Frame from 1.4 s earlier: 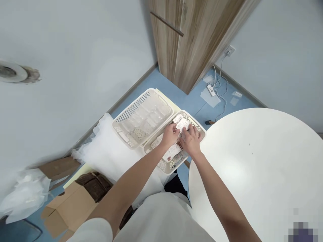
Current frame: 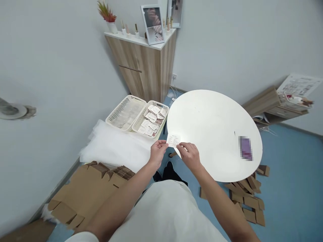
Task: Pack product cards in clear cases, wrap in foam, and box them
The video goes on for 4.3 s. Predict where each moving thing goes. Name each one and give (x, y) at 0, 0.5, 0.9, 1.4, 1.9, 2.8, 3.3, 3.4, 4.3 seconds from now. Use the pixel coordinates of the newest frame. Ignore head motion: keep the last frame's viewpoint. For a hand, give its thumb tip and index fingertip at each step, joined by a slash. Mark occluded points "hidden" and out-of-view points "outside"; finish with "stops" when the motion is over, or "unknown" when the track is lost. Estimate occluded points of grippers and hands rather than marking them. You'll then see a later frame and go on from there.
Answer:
white product card with colored nails: (174, 141) (212, 151) (227, 146) (229, 148) (226, 151) (223, 150) (201, 141) (195, 138) (177, 131)
left hand: (169, 144)/(166, 143) (208, 148)/(208, 148) (224, 143)/(222, 145) (226, 147)/(222, 148) (222, 146)/(219, 149) (221, 157)/(220, 142) (200, 146)/(199, 135) (193, 142)/(192, 132) (174, 136)/(173, 128)
right hand: (181, 149)/(176, 147) (220, 149)/(216, 147) (235, 144)/(229, 142) (235, 147)/(232, 146) (233, 150)/(229, 145) (226, 157)/(225, 146) (204, 149)/(205, 138) (197, 145)/(199, 135) (177, 136)/(182, 129)

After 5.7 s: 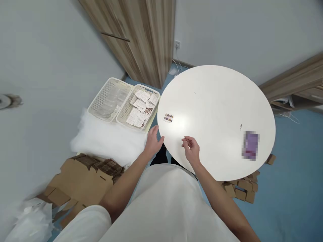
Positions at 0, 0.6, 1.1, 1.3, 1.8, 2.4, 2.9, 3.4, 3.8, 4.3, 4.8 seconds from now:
clear hinged plastic case: hidden hidden hidden hidden hidden hidden (103, 115) (100, 129) (133, 165) (182, 178) (220, 171)
left hand: (163, 137)/(159, 126) (138, 167)/(136, 156) (101, 172)/(103, 160) (102, 163)/(103, 152) (102, 133)/(102, 126) (100, 114)/(100, 108) (98, 115)/(98, 108) (99, 130)/(95, 127) (124, 169)/(128, 154) (174, 179)/(174, 171) (213, 184)/(210, 158)
right hand: (186, 142)/(185, 138) (173, 160)/(169, 157) (135, 152)/(131, 149) (134, 146)/(130, 142) (113, 125)/(109, 121) (104, 116)/(106, 112) (102, 114)/(104, 112) (104, 127)/(109, 122) (137, 166)/(142, 159) (191, 190)/(194, 175) (223, 185)/(227, 169)

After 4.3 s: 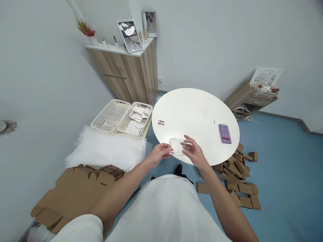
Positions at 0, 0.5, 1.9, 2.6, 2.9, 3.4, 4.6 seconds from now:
clear hinged plastic case: (177, 147) (201, 140) (211, 140) (200, 139) (197, 142) (195, 142) (195, 137)
left hand: (172, 148)/(171, 148) (199, 148)/(194, 135) (209, 144)/(204, 136) (200, 146)/(194, 141) (195, 148)/(192, 142) (191, 150)/(189, 144) (192, 147)/(189, 141)
right hand: (184, 150)/(184, 142) (206, 149)/(205, 137) (219, 139)/(214, 135) (208, 146)/(206, 141) (204, 146)/(202, 142) (200, 148)/(200, 145) (200, 145)/(200, 142)

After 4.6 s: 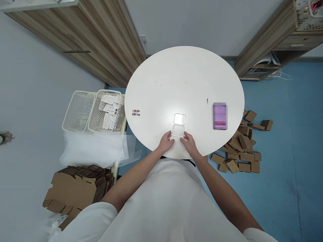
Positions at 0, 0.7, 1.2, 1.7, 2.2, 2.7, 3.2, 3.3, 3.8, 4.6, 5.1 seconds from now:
white product card with colored nails: (136, 112) (136, 112) (136, 114) (144, 118) (177, 131) (179, 131) (179, 132) (179, 133) (176, 140) (157, 160) (156, 158)
clear hinged plastic case: (179, 127) (179, 127) (179, 127) (179, 127) (179, 127) (179, 127) (179, 129) (179, 129) (177, 136) (159, 156) (158, 156)
left hand: (173, 140)/(171, 131) (134, 121)/(133, 112) (133, 118)/(135, 109) (142, 124)/(143, 112) (173, 137)/(176, 126) (174, 137)/(178, 126) (175, 139)/(174, 128) (174, 138)/(174, 130) (170, 138)/(170, 134) (150, 156)/(155, 148) (147, 154)/(152, 146)
right hand: (181, 138)/(184, 132) (147, 124)/(148, 114) (140, 118)/(141, 110) (148, 124)/(150, 112) (180, 138)/(182, 127) (182, 137)/(183, 127) (181, 139)/(185, 126) (181, 140)/(185, 127) (182, 143)/(184, 134) (167, 157)/(168, 147) (166, 161)/(169, 148)

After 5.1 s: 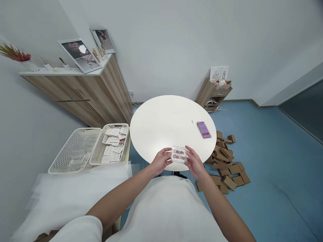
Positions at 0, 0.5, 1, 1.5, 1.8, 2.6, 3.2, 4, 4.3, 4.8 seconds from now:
white product card with colored nails: (179, 155) (181, 154) (181, 151) (185, 145) (187, 143) (172, 143) (142, 140) (138, 134) stops
clear hinged plastic case: (179, 155) (181, 154) (181, 151) (185, 146) (186, 143) (172, 143) (143, 141) (138, 134) stops
left hand: (173, 153)/(171, 150) (174, 154)/(174, 150) (179, 155)/(178, 155) (182, 149)/(181, 149) (184, 147)/(182, 147) (170, 149)/(166, 143) (141, 148)/(138, 141) (138, 142)/(135, 137) (138, 142)/(134, 137) (141, 147)/(137, 143)
right hand: (188, 153)/(185, 147) (188, 157)/(188, 151) (189, 155)/(187, 150) (191, 148)/(190, 144) (192, 145)/(191, 143) (178, 147)/(177, 143) (147, 144)/(148, 139) (142, 140)/(142, 135) (142, 141)/(144, 133) (151, 144)/(151, 139)

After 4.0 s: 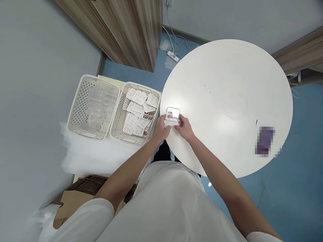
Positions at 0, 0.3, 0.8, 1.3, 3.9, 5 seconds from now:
white foam sheet: (101, 156) (101, 156) (101, 156) (101, 156) (111, 156) (108, 170)
left hand: (169, 126)/(167, 115) (169, 126)/(164, 114) (173, 139)/(168, 128) (177, 181)/(173, 168) (98, 194)/(102, 193) (95, 216)/(112, 192)
right hand: (176, 127)/(177, 116) (176, 127)/(180, 114) (189, 145)/(189, 133) (197, 172)/(192, 161) (122, 168)/(121, 154) (115, 225)/(102, 215)

